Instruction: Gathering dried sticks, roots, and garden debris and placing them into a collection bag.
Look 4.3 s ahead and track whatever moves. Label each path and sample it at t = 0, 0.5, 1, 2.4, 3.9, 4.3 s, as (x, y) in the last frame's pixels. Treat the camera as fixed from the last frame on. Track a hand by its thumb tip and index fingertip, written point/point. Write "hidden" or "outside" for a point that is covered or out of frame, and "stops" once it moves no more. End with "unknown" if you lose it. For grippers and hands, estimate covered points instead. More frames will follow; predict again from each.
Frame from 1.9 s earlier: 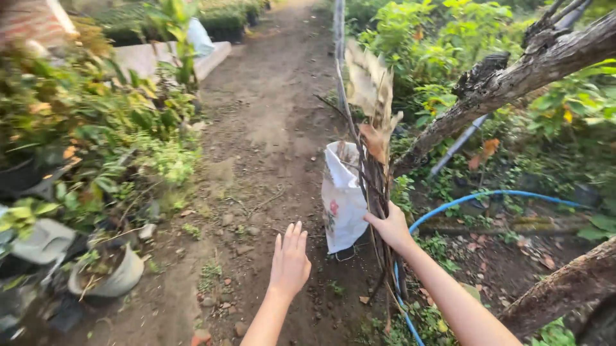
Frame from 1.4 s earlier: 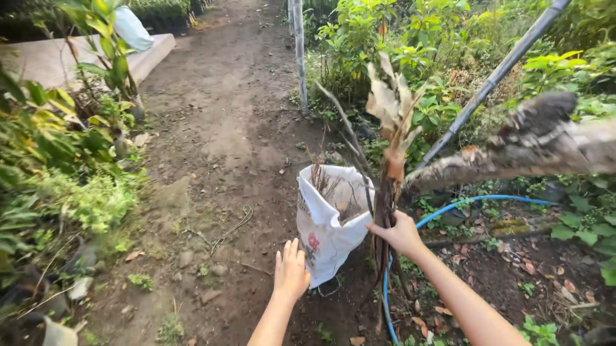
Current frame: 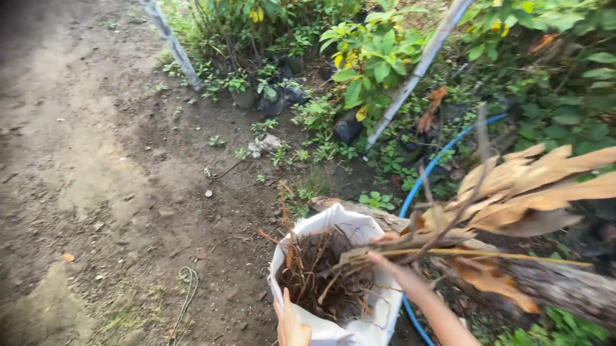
bunch of branches with dried brown leaves: (452, 235) (420, 223) (405, 220) (386, 210) hidden hidden
white woven sack: (335, 284) hidden hidden (349, 259) hidden hidden
right hand: (372, 259)/(377, 246) (349, 253)/(355, 241) (358, 266)/(364, 258) (404, 253)/(405, 235) outside unknown

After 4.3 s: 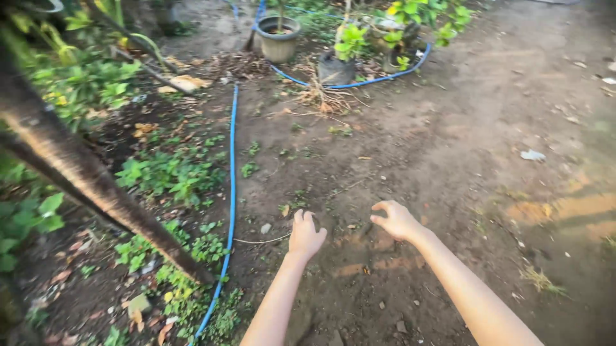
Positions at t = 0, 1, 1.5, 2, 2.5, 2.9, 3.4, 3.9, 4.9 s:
left hand: (322, 231)/(311, 215) (314, 113)/(308, 104) (339, 58)/(332, 51) (334, 56)/(327, 52) (319, 37)/(314, 34) (317, 45)/(313, 45) (317, 77)/(314, 78) (317, 107)/(315, 106) (305, 95)/(308, 96)
right hand: (371, 221)/(374, 211) (350, 113)/(352, 108) (369, 53)/(370, 48) (361, 50)/(361, 47) (347, 28)/(347, 26) (343, 33)/(343, 32) (334, 70)/(334, 71) (322, 100)/(326, 100) (326, 86)/(324, 85)

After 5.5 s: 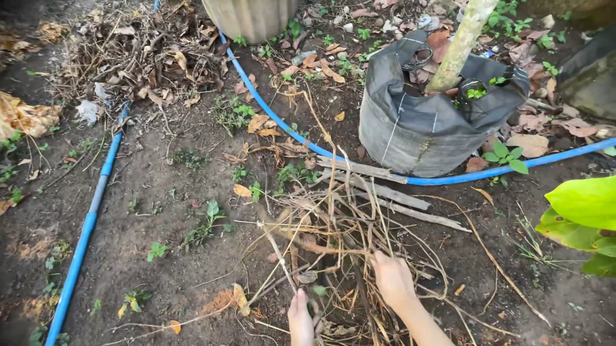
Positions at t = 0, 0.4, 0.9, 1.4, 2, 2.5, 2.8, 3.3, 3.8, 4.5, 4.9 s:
bundle of dried sticks and roots: (342, 252) (327, 256) (312, 242) (313, 246) (367, 238) (360, 213) (330, 83) hidden hidden hidden hidden
left hand: (300, 289)/(311, 295) (331, 279)/(320, 281) (294, 277)/(294, 275) (289, 279)/(284, 275) (361, 290)/(359, 278) outside/(456, 284) unknown
right hand: (373, 263)/(376, 261) (340, 327)/(338, 315) (327, 255)/(340, 244) (337, 237)/(349, 230) (424, 281)/(424, 270) outside unknown

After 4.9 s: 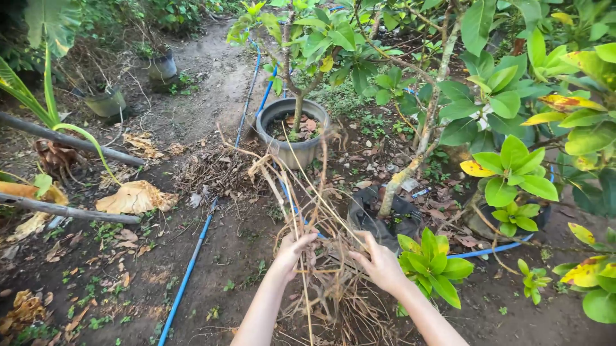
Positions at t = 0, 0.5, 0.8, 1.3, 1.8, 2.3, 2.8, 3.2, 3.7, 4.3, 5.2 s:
bundle of dried sticks and roots: (322, 248) (316, 250) (312, 255) (295, 256) (290, 260) (287, 253) (270, 265) (163, 245) (284, 233) (221, 296) outside
left hand: (315, 235)/(317, 232) (297, 223)/(297, 224) (282, 217)/(287, 226) (245, 218)/(251, 226) (255, 214)/(258, 226) (265, 221)/(268, 236) (161, 231)/(170, 244) (173, 240)/(183, 246) (302, 236)/(286, 221) (232, 278)/(235, 282) outside
right hand: (352, 254)/(358, 233) (360, 260)/(361, 253) (357, 265)/(358, 260) (352, 276)/(353, 267) (360, 263)/(360, 262) (351, 232)/(354, 232) (396, 243)/(395, 237) (380, 233)/(378, 239) (289, 252)/(292, 238) (316, 291)/(312, 266) outside

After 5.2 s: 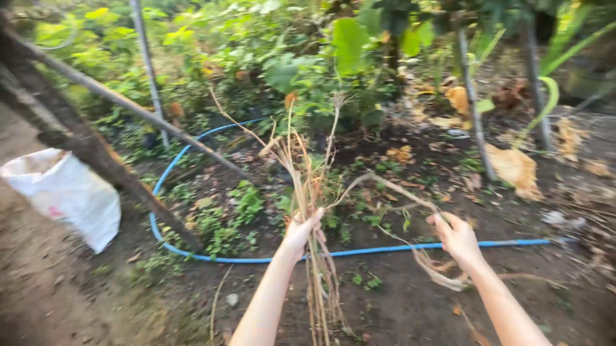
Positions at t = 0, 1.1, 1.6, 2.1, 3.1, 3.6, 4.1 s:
bundle of dried sticks and roots: (310, 216) (108, 223) (54, 264) outside outside outside outside
left hand: (323, 212)/(318, 220) (117, 217)/(120, 231) (77, 265)/(83, 265) outside outside outside outside
right hand: (435, 223)/(428, 226) (167, 179)/(164, 157) (35, 248)/(28, 260) outside outside outside outside

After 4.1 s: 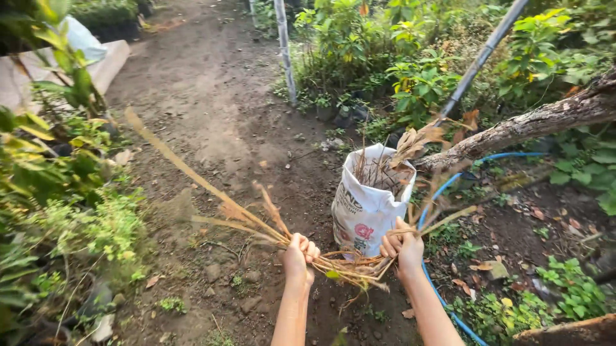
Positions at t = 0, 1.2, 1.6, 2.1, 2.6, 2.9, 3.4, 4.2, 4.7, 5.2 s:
bundle of dried sticks and roots: (342, 267) (402, 118) (405, 98) (404, 101) (393, 119) (383, 115) (390, 118) (418, 117) (394, 164) (372, 198)
left hand: (300, 234)/(297, 247) (343, 121)/(347, 126) (338, 146)/(341, 162) (368, 104)/(388, 112) (372, 87)/(392, 97) (386, 109)/(390, 96) (394, 122)/(397, 113) (389, 137)/(399, 118) (350, 174)/(352, 167) (336, 179)/(335, 168)
right hand: (401, 219)/(401, 240) (383, 134)/(383, 134) (390, 104)/(389, 104) (376, 92)/(379, 95) (372, 142)/(377, 143) (364, 143)/(369, 143) (368, 135)/(385, 135) (398, 116)/(406, 117) (386, 165)/(395, 167) (367, 218)/(390, 203)

